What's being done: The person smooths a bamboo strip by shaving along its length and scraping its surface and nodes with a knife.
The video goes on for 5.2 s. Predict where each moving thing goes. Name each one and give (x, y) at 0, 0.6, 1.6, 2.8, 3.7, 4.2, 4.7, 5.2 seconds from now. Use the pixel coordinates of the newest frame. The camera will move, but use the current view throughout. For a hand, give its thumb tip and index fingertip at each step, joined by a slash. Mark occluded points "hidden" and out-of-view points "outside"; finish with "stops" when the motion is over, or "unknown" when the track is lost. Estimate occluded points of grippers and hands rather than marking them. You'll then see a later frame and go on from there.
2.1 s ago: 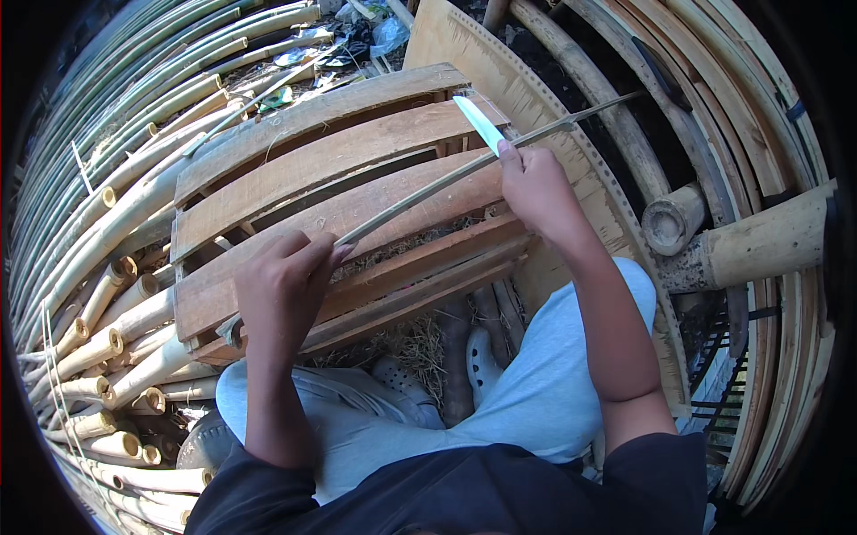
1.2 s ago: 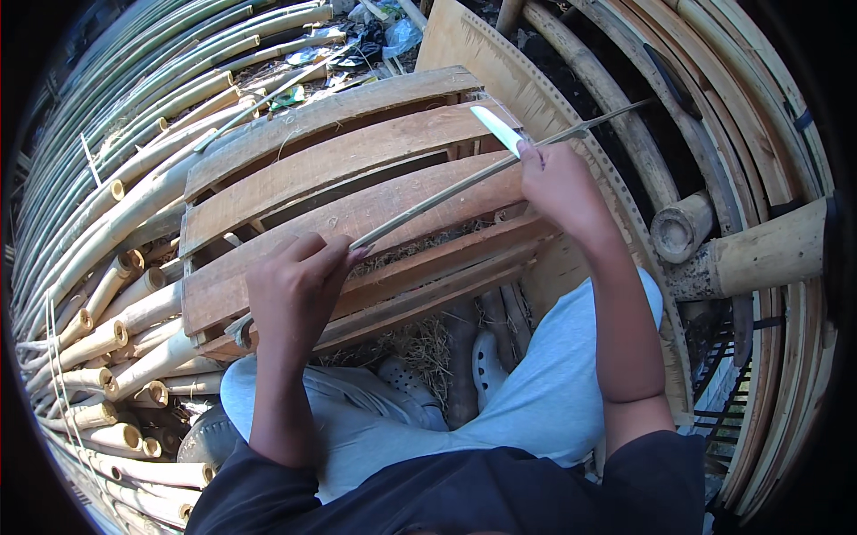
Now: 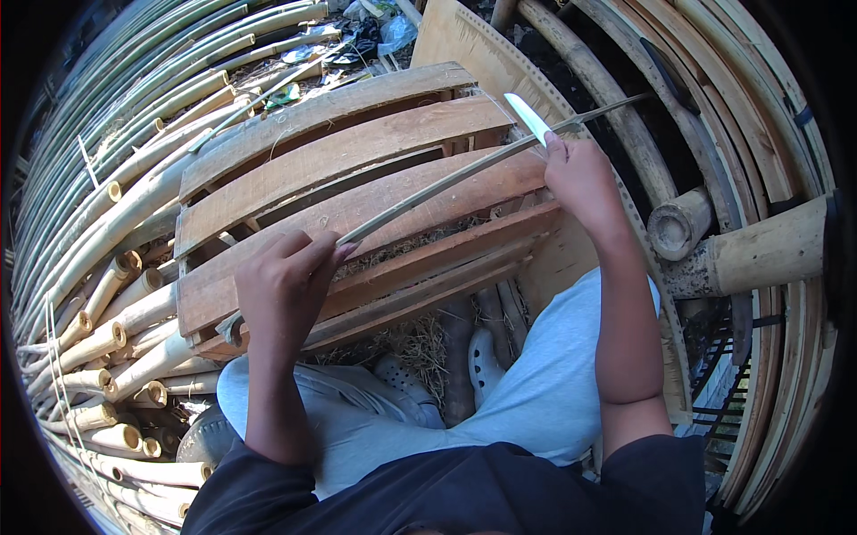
long thin bamboo strip: (433, 190) (427, 195) (430, 192) (421, 168) (413, 171) (417, 175) stops
knife with pink handle: (541, 130) (490, 144) (522, 128) (506, 113) (486, 115) (513, 113) (515, 112) (488, 124)
left hand: (345, 249)/(329, 247) (345, 252)/(332, 245) (343, 250)/(330, 241) (334, 242)/(317, 250) (329, 241)/(315, 241) (323, 241)/(319, 233) (325, 243)/(318, 235) (333, 244)/(322, 236)
right hand: (542, 138)/(544, 171) (503, 149)/(514, 186) (523, 139)/(538, 171) (507, 121)/(518, 139) (490, 119)/(504, 145) (515, 118)/(527, 138) (520, 112)/(530, 137) (494, 127)/(510, 158)

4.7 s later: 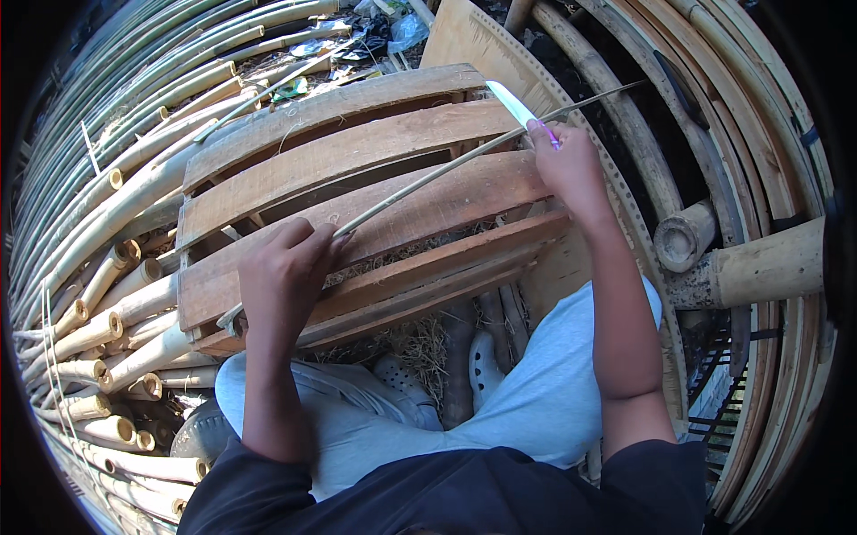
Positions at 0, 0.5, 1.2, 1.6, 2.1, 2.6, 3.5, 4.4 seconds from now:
knife with pink handle: (528, 119) (501, 129) (524, 120) (520, 122) (451, 149) (393, 186) (385, 196) (531, 124)
right hand: (533, 119)/(541, 144) (507, 132)/(520, 164) (526, 123)/(532, 154) (523, 126)/(529, 156) (457, 155)/(473, 179) (407, 188)/(428, 211) (396, 204)/(421, 226) (536, 141)/(545, 156)

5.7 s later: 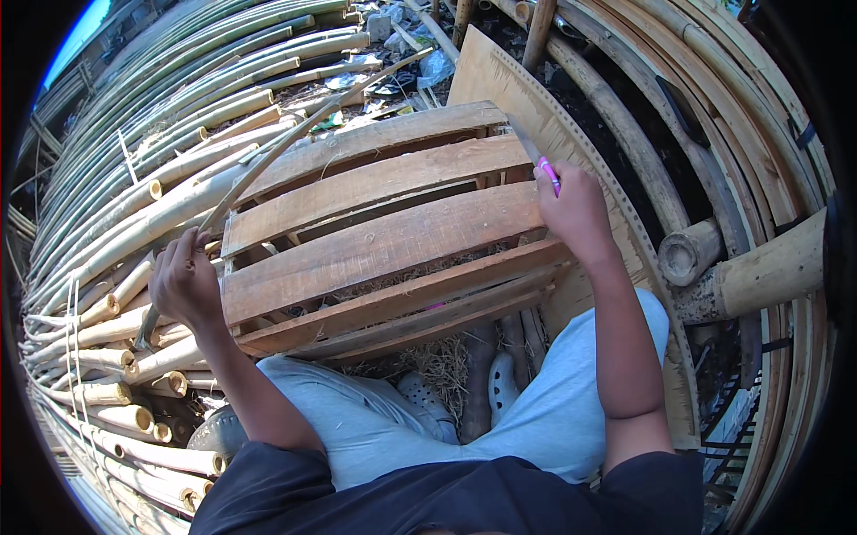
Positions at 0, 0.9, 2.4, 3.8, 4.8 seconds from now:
long thin bamboo strip: (285, 143) (295, 153) (393, 188) (390, 217) (401, 202)
knife with pink handle: (536, 156) (529, 153) (477, 152) (471, 220) (488, 171)
slatted wooden crate: (392, 227) (392, 227) (392, 227) (397, 245) (391, 238)
left hand: (194, 237)/(191, 231) (185, 252)/(183, 246) (349, 233)/(341, 194) (385, 291)/(333, 245) (329, 242)/(328, 241)
right hand: (541, 170)/(550, 182) (535, 165)/(542, 169) (490, 156)/(495, 152) (496, 262)/(509, 214) (491, 191)/(498, 192)

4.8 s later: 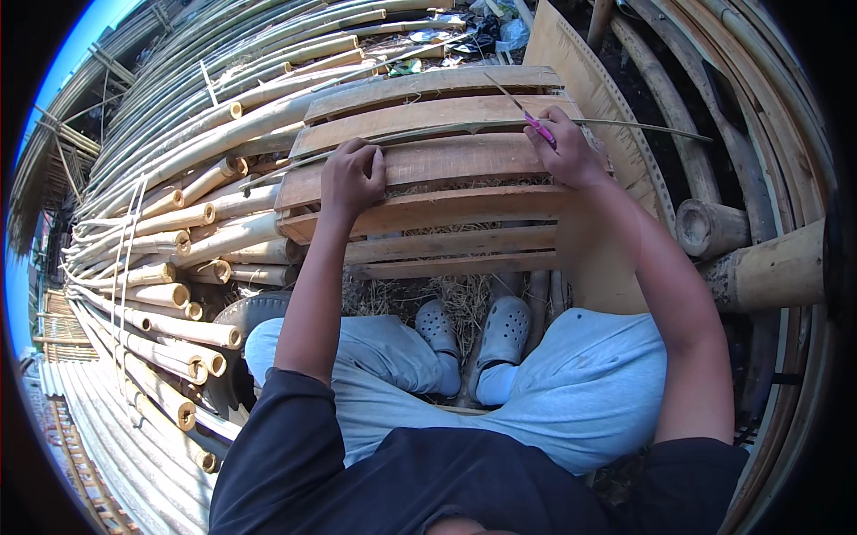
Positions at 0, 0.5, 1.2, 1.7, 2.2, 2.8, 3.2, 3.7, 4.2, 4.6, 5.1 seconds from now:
long thin bamboo strip: (445, 130) (444, 127) (442, 144) (442, 165) (444, 165) (453, 157) (442, 157) (448, 155) (439, 153) (460, 171) (460, 174)
knife with pink handle: (526, 116) (510, 123) (528, 139) (553, 159) (552, 161) (546, 153) (546, 152) (538, 147) (577, 138) (555, 159) (556, 164)
slatted wooden crate: (435, 163) (439, 163) (435, 184) (439, 199) (440, 198) (449, 195) (435, 194) (439, 190) (435, 196) (444, 201) (442, 203)
left hand: (378, 153)/(379, 153) (372, 156)/(373, 147) (412, 211)/(371, 163) (436, 245)/(382, 195) (407, 237)/(379, 205) (302, 177)/(291, 164) (258, 204)/(261, 226) (290, 206)/(298, 199) (288, 217)/(293, 206) (283, 244)/(289, 228) (280, 248)/(291, 230)
right hand: (526, 134)/(535, 138) (526, 135)/(535, 141) (540, 152)/(547, 156) (566, 177)/(573, 178) (565, 177)/(572, 183) (557, 168)/(566, 172) (555, 166)/(565, 170) (551, 164)/(562, 171) (578, 160)/(586, 170) (567, 179)/(575, 185) (565, 182)/(572, 185)

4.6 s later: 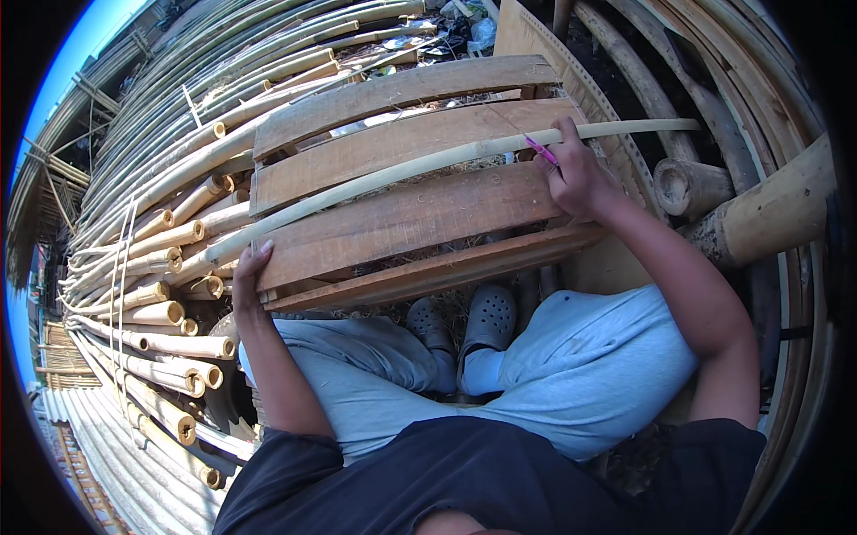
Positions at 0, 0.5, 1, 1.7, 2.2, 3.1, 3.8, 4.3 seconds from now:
long thin bamboo strip: (435, 160) (435, 163) (446, 154) (420, 127) (398, 119) (358, 132) (387, 139) (389, 139)
knife with pink handle: (528, 139) (529, 144) (502, 148) (475, 104) (519, 95) (575, 98) (502, 121) (503, 120)
slatted wooden crate: (422, 191) (420, 193) (421, 188) (411, 182) (408, 166) (363, 185) (392, 183) (394, 183)
left hand: (268, 246)/(274, 233) (266, 250)/(276, 234) (269, 263)/(266, 270) (259, 199)/(277, 196) (265, 173)/(284, 167) (200, 207)/(227, 186) (224, 216)/(243, 208) (229, 216)/(244, 207)
right hand: (541, 157)/(551, 163) (539, 161)/(548, 163) (527, 165)/(538, 165) (481, 120)/(499, 128) (521, 114)/(534, 116) (560, 121)/(569, 136) (509, 141)/(522, 146) (506, 144)/(512, 143)

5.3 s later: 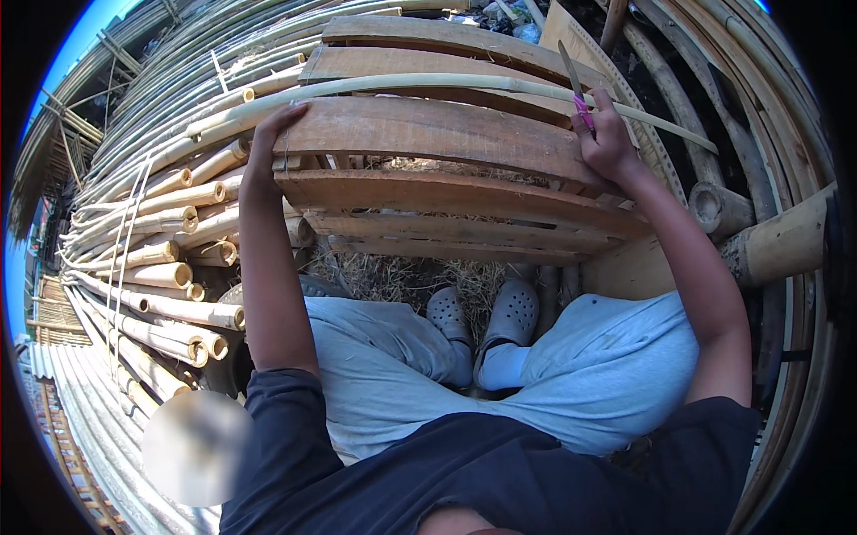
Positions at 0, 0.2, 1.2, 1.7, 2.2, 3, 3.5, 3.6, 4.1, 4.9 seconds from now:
long thin bamboo strip: (449, 80) (459, 69) (446, 142) (448, 163) (447, 161) (463, 90) (467, 108) (465, 105) (442, 116) (422, 109)
knife with pink handle: (577, 92) (581, 91) (555, 136) (552, 165) (552, 170) (579, 122) (593, 140) (588, 143) (558, 140) (562, 128)
slatted wooden crate: (453, 143) (460, 138) (455, 185) (452, 188) (454, 183) (466, 151) (483, 169) (483, 168) (476, 168) (460, 163)
left hand: (296, 103)/(310, 101) (307, 86)/(320, 87) (258, 217)/(277, 206) (262, 225)/(273, 213) (271, 222)/(274, 198) (289, 118)/(302, 116) (274, 162)/(291, 154) (272, 163)/(291, 157) (268, 164)/(287, 156) (255, 184)/(275, 175)
right hand: (572, 115)/(583, 128) (576, 112)/(588, 125) (563, 161)/(575, 162) (570, 188)/(578, 188) (566, 190)/(577, 197) (596, 139)/(599, 129) (634, 137)/(634, 131) (629, 131)/(629, 125) (583, 143)/(590, 127) (584, 153)/(587, 129)

